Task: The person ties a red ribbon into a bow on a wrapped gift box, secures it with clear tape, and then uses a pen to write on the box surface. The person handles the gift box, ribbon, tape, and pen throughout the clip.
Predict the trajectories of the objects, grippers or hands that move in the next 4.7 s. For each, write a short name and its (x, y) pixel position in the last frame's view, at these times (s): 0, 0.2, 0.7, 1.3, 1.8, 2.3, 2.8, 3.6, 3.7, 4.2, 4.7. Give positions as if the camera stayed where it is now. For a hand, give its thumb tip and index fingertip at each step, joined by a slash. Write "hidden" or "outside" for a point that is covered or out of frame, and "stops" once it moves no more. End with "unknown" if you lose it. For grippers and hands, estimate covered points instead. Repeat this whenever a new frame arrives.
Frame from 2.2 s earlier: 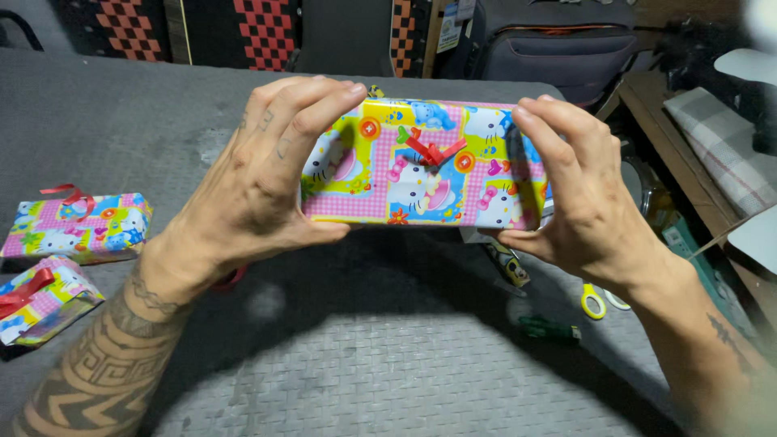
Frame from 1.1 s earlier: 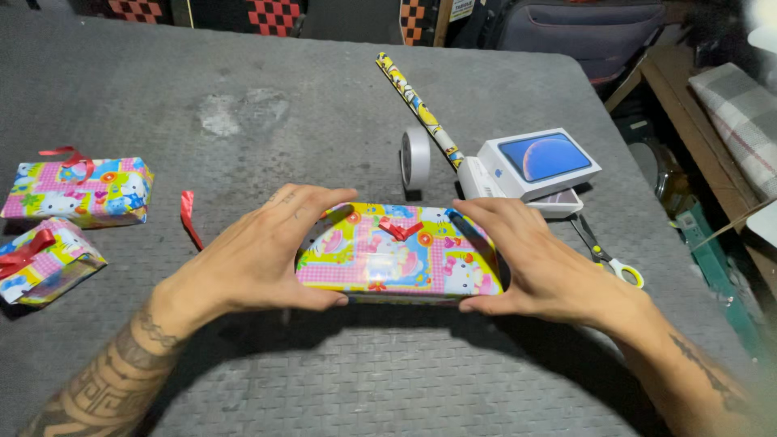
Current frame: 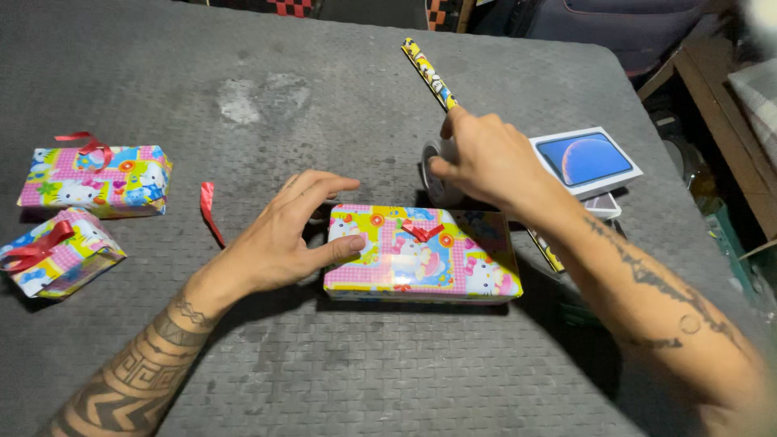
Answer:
roll of clear tape: (437, 174) (439, 139) (469, 138) stops
translucent pen: hidden hidden hidden hidden hidden (596, 251) (728, 230) (634, 196) (633, 170) (594, 160) (507, 133)
left hand: (359, 249)/(354, 186) (357, 245)/(353, 186) (374, 200)/(369, 190) (537, 204)/(525, 193) (544, 220)/(536, 201) (562, 217)/(543, 208) (637, 240)/(634, 207) (655, 198)/(636, 205) (650, 166)/(630, 176) (620, 143)/(614, 161) (516, 119)/(517, 137)
right hand: (434, 166)/(454, 133) (466, 125)/(475, 108) (513, 106)/(515, 96) (634, 227)/(631, 215) (567, 233)/(584, 239) (621, 268)/(631, 266) (744, 229)/(749, 217) (672, 204)/(639, 197) (653, 213)/(613, 205) (623, 220)/(571, 205) (567, 227)/(543, 208)

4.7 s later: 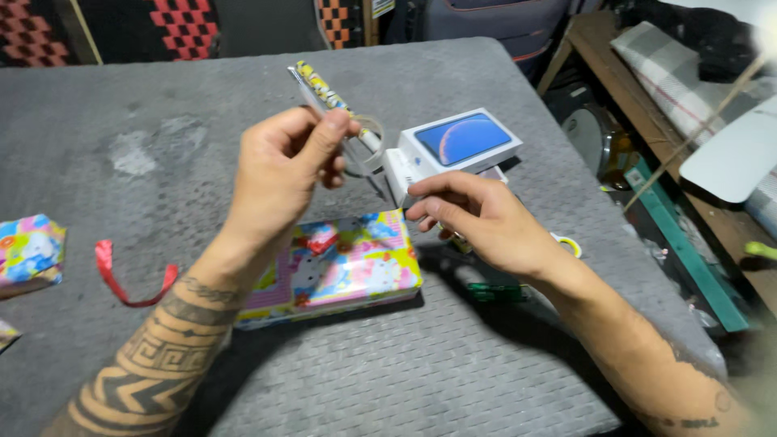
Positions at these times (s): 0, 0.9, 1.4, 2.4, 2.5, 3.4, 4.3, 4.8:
translucent pen: (339, 131) (236, 221) (237, 221) (254, 220) (257, 221) (221, 236) (225, 233) (234, 221)
left hand: (337, 118)/(354, 133) (276, 245)/(262, 221) (277, 248)/(261, 221) (296, 247)/(275, 219) (299, 250)/(278, 221) (272, 249)/(247, 228) (272, 199)/(295, 228) (287, 206)/(297, 239)
right hand: (428, 206)/(411, 193) (324, 269)/(305, 245) (339, 257)/(312, 239) (351, 272)/(309, 251) (353, 273)/(310, 254) (375, 303)/(362, 215) (340, 300)/(334, 204) (339, 297)/(334, 214)

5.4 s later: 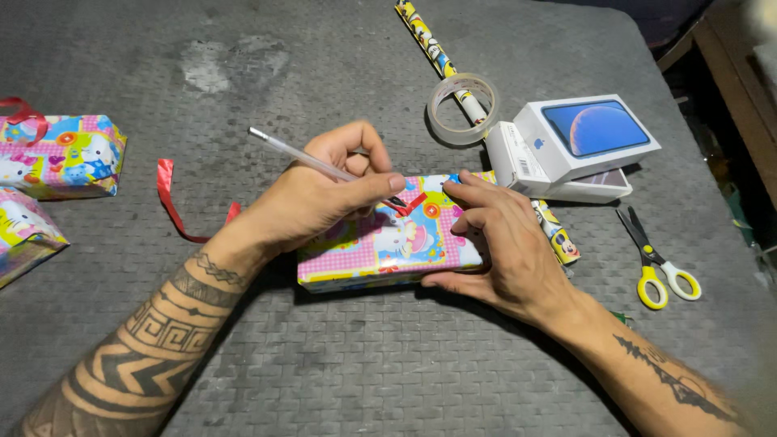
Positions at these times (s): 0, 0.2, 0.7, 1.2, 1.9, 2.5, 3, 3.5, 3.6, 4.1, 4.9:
large Hello Kitty wrapped gift box: (393, 234) (397, 234) (398, 232) (406, 232) stops
translucent pen: (325, 168) (330, 170) (336, 180) (338, 186) (339, 178) (341, 177) (346, 182) (351, 184) (342, 176) stops
left hand: (400, 182)/(379, 178) (406, 185)/(378, 184) (413, 203)/(384, 193) (410, 209)/(373, 203) (398, 201)/(355, 199) (402, 203)/(359, 202) (399, 213)/(360, 207) (404, 212)/(365, 208) (404, 199)/(361, 202) stops
right hand: (429, 284)/(459, 224) (432, 285)/(461, 224) (431, 284)/(456, 216) (435, 274)/(426, 244) (464, 234)/(473, 232) (480, 218)/(482, 199) stops

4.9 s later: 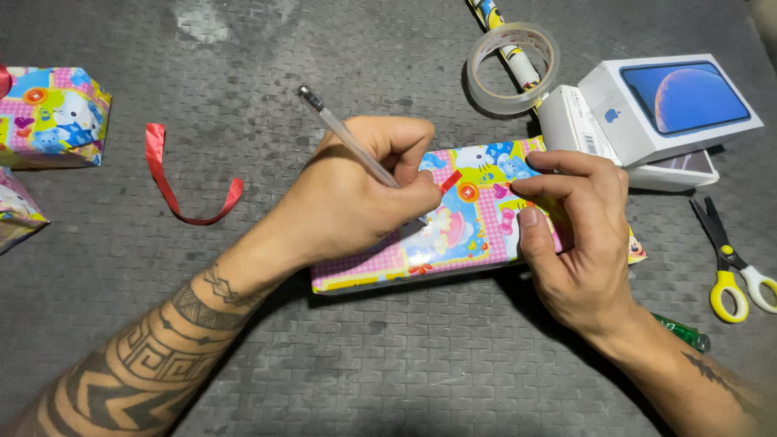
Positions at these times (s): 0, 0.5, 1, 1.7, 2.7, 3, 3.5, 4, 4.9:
translucent pen: (363, 154) (367, 157) (367, 157) (372, 157) (364, 147) (360, 134) (394, 115) (391, 146) (376, 162)
left hand: (431, 187)/(384, 184) (432, 189)/(385, 184) (432, 191)/(385, 187) (444, 192)/(388, 190) (443, 183)/(385, 188) (453, 157)/(392, 175) (485, 172)/(430, 160) (466, 181)/(411, 181) (437, 191)/(394, 187)

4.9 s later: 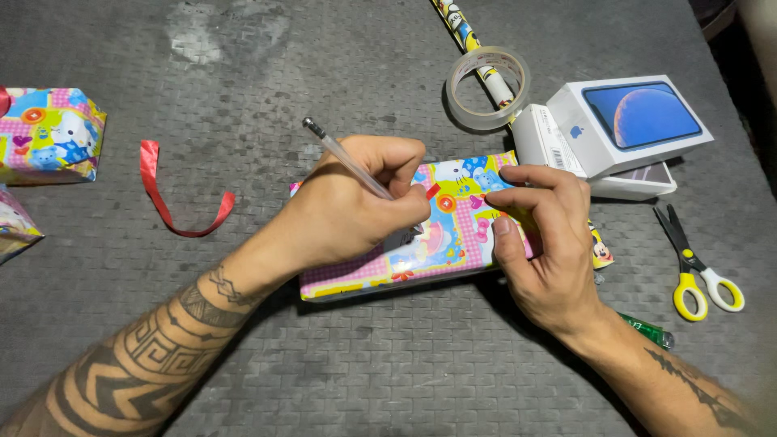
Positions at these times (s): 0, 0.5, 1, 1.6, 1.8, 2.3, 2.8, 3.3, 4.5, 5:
translucent pen: (363, 175) (365, 176) (365, 176) (373, 179) (370, 179) (375, 178) (374, 170) (374, 173) (385, 177) (387, 179)
left hand: (421, 201)/(380, 198) (427, 199)/(387, 197) (424, 203)/(388, 203) (435, 198)/(393, 200) (430, 203)/(386, 200) (436, 202)/(392, 203) (445, 192)/(395, 196) (436, 194)/(390, 195) (444, 197)/(398, 200) (445, 204)/(400, 201)

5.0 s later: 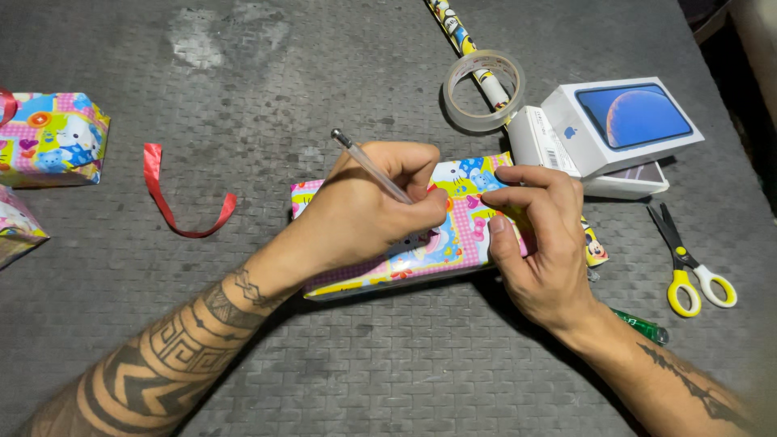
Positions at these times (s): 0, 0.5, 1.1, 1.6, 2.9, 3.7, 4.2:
translucent pen: (385, 180) (388, 183) (375, 169) (409, 152) (401, 169) (407, 170) (408, 169)
left hand: (442, 204)/(398, 202) (449, 199)/(404, 207) (444, 190)/(396, 196) (470, 189)/(424, 183) (454, 202)/(413, 197) (462, 198)/(418, 194) (462, 206)/(417, 197)

